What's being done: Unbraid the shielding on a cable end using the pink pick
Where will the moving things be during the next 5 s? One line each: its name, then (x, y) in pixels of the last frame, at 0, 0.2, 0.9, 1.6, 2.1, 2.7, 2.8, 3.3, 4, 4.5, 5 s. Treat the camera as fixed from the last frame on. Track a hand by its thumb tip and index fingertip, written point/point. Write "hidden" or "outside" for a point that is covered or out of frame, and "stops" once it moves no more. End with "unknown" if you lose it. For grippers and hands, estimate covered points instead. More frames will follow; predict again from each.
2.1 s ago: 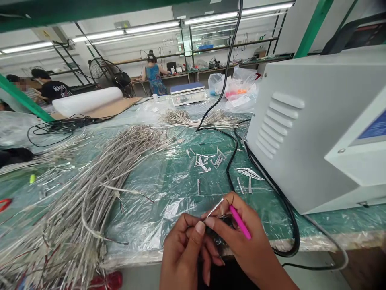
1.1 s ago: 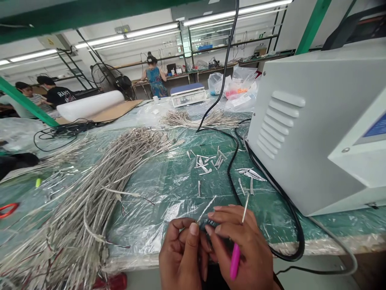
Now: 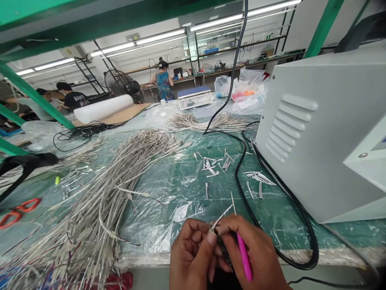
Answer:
pink pick: (242, 248) (243, 245) (237, 247) (236, 245) (236, 242) (240, 239) (247, 236) (262, 258) (251, 251) (249, 256) (246, 256)
braided shielded cable: (213, 230) (210, 229) (201, 226) (198, 224) (196, 224) (188, 223) (188, 223) (198, 224) (213, 233) (215, 234) (207, 229)
left hand: (218, 231)/(212, 236) (213, 227)/(210, 233) (203, 224)/(202, 233) (199, 223)/(199, 231) (197, 225)/(197, 230) (189, 223)/(191, 238) (189, 223)/(191, 238) (201, 224)/(200, 227) (213, 234)/(211, 240) (216, 235)/(211, 245) (203, 227)/(205, 237)
right hand: (226, 230)/(222, 238) (220, 232)/(221, 239) (218, 232)/(215, 241) (216, 233)/(218, 238) (218, 233)/(219, 237) (219, 228)/(221, 233) (225, 223)/(226, 228) (232, 233)/(238, 242) (224, 234)/(232, 244) (226, 235)/(237, 253) (227, 238)/(235, 253)

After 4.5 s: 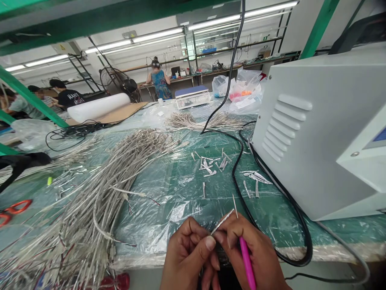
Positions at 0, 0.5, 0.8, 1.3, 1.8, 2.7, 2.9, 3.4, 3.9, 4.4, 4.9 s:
pink pick: (245, 255) (243, 255) (248, 252) (244, 249) (274, 241) (254, 244) (250, 250) (251, 245) (251, 248) (254, 248) (272, 253)
braided shielded cable: (212, 234) (204, 229) (204, 228) (197, 225) (196, 223) (215, 232) stops
left hand: (213, 235)/(208, 244) (200, 227)/(202, 237) (201, 226)/(202, 236) (192, 227)/(199, 235) (194, 225)/(200, 233) (222, 236)/(217, 241) (219, 233)/(219, 240) (224, 235)/(221, 240) (219, 231)/(223, 250) (219, 232)/(224, 253) (219, 234)/(225, 237)
right hand: (223, 234)/(234, 252) (224, 238)/(232, 252) (226, 235)/(228, 241) (218, 232)/(225, 240) (276, 245)/(246, 208) (230, 221)/(219, 226) (226, 225)/(220, 234) (218, 226)/(220, 231) (222, 224)/(222, 241) (223, 224)/(226, 244) (239, 217)/(228, 224)

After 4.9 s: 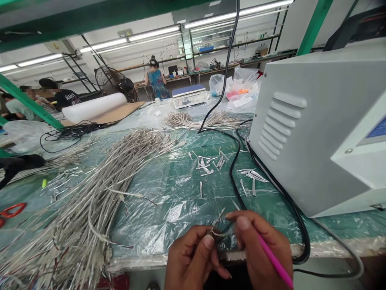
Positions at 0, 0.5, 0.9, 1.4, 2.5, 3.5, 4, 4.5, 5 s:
pink pick: (268, 252) (252, 241) (252, 241) (255, 262) (263, 260) (274, 261) (275, 262) (274, 268) (270, 271)
left hand: (215, 234)/(222, 237) (218, 235)/(227, 241) (213, 232)/(226, 247) (212, 231)/(224, 242) (218, 234)/(222, 240) (216, 232)/(226, 245) (215, 232)/(224, 259) (214, 231)/(221, 260) (215, 233)/(220, 262)
right hand: (236, 216)/(225, 223) (223, 218)/(218, 224) (223, 217)/(229, 241) (263, 256)/(241, 260) (267, 247)/(245, 256) (266, 236)/(244, 255) (267, 237)/(243, 256) (265, 247)/(242, 261) (268, 255)/(246, 269)

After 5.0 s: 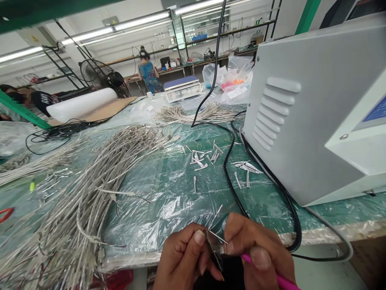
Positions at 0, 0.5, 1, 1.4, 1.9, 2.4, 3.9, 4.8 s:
pink pick: (259, 266) (256, 269) (257, 268) (277, 250) (245, 237) (248, 237) (249, 234) (266, 223)
braided shielded cable: (206, 232) (210, 232) (214, 237) (215, 233) (205, 238) (205, 244) (208, 234) (202, 227)
silver foil strip: hidden hidden hidden hidden hidden hidden (218, 223) (247, 199)
left hand: (206, 228)/(212, 257) (210, 232)/(219, 243) (214, 235)/(221, 243) (215, 235)/(221, 238) (202, 234)/(211, 257) (204, 235)/(212, 261) (210, 240)/(209, 241) (211, 231)/(203, 231)
right hand: (258, 250)/(236, 265) (250, 246)/(237, 266) (241, 239)/(229, 260) (259, 224)/(249, 227) (212, 240)/(208, 213) (214, 242)/(212, 220) (217, 231)/(213, 208) (243, 201)/(251, 179)

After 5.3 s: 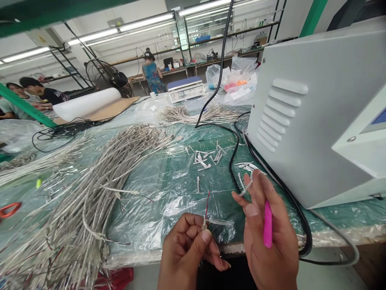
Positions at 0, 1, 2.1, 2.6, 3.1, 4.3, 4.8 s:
pink pick: (268, 219) (264, 234) (253, 207) (249, 206) (264, 208) (245, 194) (240, 194)
braided shielded cable: (206, 224) (212, 228) (219, 233) (224, 239) (218, 223) (225, 233) (230, 240)
silver foil strip: (246, 188) (225, 206) stops
left hand: (211, 227)/(208, 230) (222, 229)/(212, 236) (222, 234)/(223, 231) (225, 235)/(227, 233) (221, 224)/(223, 224) (223, 233)/(229, 233) (226, 235)/(236, 240)
right hand: (251, 204)/(264, 176) (251, 220)/(230, 234) (242, 194)/(235, 226) (238, 196)/(238, 238) (253, 196)/(239, 217) (234, 183)/(234, 217) (230, 186)/(236, 224)

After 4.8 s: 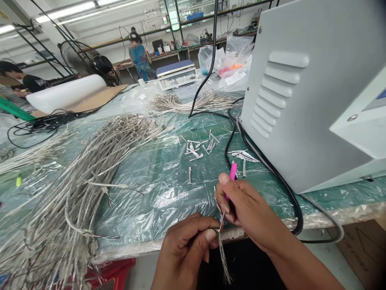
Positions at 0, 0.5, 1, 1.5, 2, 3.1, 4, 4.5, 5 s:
pink pick: (230, 184) (268, 194) (228, 227) (221, 245) (248, 232) (250, 245) (254, 244) (257, 249) (256, 242)
braided shielded cable: (220, 230) (208, 218) (195, 219) (193, 218) (192, 216) (193, 219) (198, 222) stops
left hand: (215, 225)/(226, 229) (209, 219)/(207, 215) (199, 220)/(193, 216) (195, 218)/(190, 219) (194, 219)/(194, 217) (189, 218)/(199, 224) (195, 221)/(205, 227) (197, 223)/(203, 222) (198, 223)/(203, 222)
right hand: (220, 176)/(226, 214) (249, 180)/(238, 195) (199, 217)/(196, 229) (202, 220)/(196, 227) (214, 214)/(220, 218) (233, 224)/(209, 247) (240, 227)/(212, 249) (248, 233)/(219, 256) (247, 221)/(220, 256)

